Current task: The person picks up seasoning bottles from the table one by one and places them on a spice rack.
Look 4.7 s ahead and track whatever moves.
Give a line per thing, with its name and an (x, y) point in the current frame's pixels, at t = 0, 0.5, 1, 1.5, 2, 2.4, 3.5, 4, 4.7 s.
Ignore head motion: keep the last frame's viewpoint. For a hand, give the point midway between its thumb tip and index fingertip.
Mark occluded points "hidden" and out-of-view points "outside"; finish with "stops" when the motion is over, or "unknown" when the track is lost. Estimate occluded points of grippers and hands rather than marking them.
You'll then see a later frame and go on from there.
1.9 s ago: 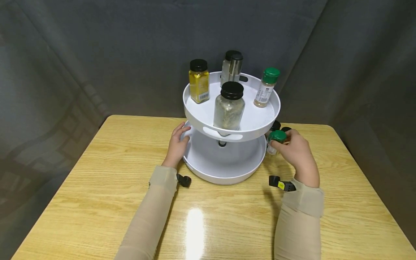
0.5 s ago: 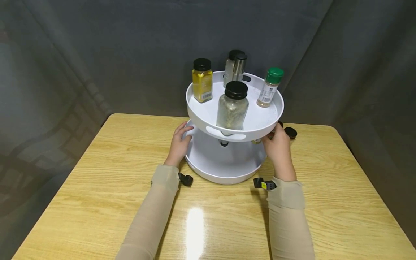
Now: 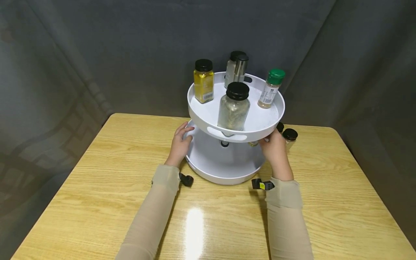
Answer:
right hand: (266, 132) (262, 134) (262, 135) (264, 134) (263, 134) (264, 133) (272, 129) (282, 127) (285, 132)

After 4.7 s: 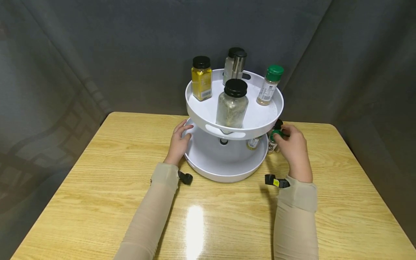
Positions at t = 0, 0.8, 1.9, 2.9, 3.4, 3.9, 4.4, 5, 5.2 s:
green-capped spice bottle with white label: (274, 142) (274, 142) (274, 143) (274, 144) (275, 142) (277, 141) (274, 139) (264, 141) (260, 142)
right hand: (284, 129) (282, 135) (281, 138) (282, 140) (284, 136) (287, 133) (284, 131) (272, 132) (269, 133)

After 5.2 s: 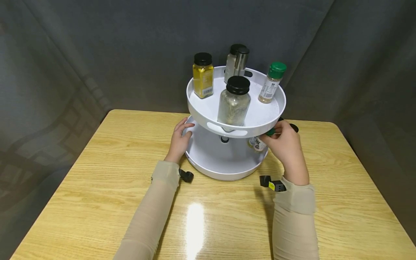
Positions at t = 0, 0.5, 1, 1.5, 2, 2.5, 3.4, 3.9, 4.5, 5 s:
green-capped spice bottle with white label: (263, 140) (255, 145) (249, 147) (245, 149) stops
right hand: (271, 131) (262, 133) (255, 138) (250, 140) (249, 143) (248, 144) (248, 143) (249, 146) (259, 140) (273, 130)

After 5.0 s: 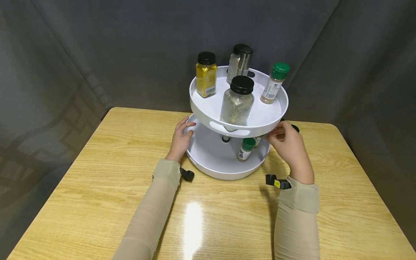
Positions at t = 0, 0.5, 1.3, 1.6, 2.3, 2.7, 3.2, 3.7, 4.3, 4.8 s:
small square black-capped jar of beige spice: (294, 130) (294, 130) (294, 130) (286, 137) stops
right hand: (275, 130) (294, 123) (300, 128) (299, 131) (297, 134) stops

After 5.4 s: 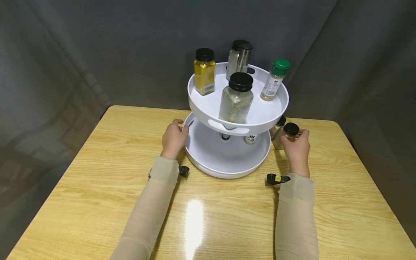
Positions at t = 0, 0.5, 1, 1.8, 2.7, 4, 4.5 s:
small square black-capped jar of beige spice: (286, 136) (286, 135) (286, 135) (286, 136) (288, 135) (273, 136) (263, 142)
right hand: (296, 133) (296, 133) (296, 133) (294, 134) (298, 132) (282, 127) (270, 131)

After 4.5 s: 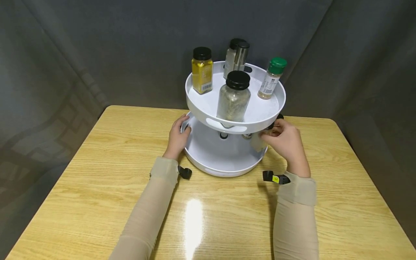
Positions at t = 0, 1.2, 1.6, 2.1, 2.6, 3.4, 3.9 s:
small square black-capped jar of beige spice: (261, 140) (247, 145) (246, 145) (249, 145) (251, 145) (251, 146) hidden
right hand: (267, 129) (251, 141) (251, 143) (254, 139) stops

